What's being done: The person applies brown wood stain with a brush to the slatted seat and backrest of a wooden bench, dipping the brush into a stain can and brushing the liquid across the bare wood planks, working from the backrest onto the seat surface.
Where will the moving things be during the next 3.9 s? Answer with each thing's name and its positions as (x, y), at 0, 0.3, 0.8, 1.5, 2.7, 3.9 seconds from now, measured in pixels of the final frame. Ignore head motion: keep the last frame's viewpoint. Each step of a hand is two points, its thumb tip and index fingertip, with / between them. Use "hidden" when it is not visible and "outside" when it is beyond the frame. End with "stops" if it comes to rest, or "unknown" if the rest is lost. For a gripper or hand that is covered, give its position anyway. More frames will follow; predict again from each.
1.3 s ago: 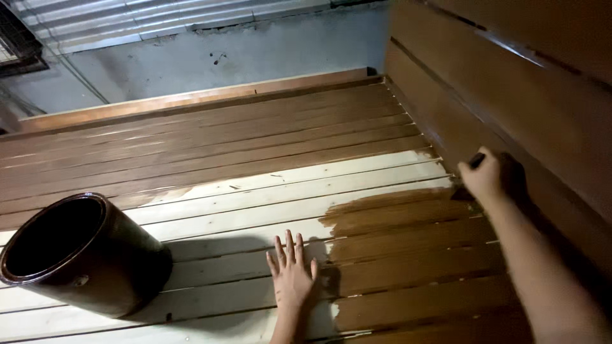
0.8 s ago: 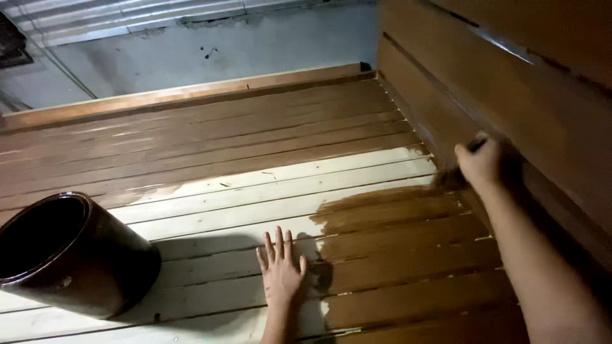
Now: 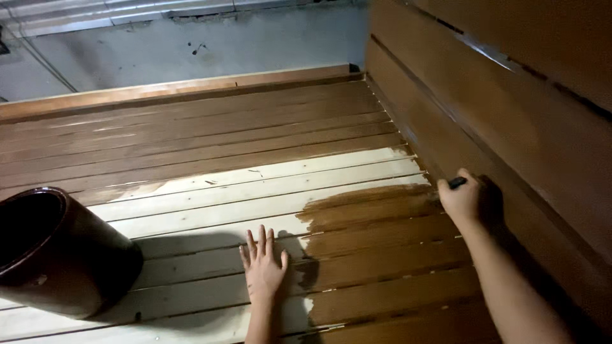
paintbrush with black and yellow handle: (445, 188) (448, 178) (459, 181) (458, 195) (428, 201) (406, 195)
right hand: (442, 181)/(453, 184) (451, 169)/(462, 173) (460, 172)/(471, 178) (458, 181)/(469, 185) (435, 177)/(444, 184) (409, 180)/(420, 185)

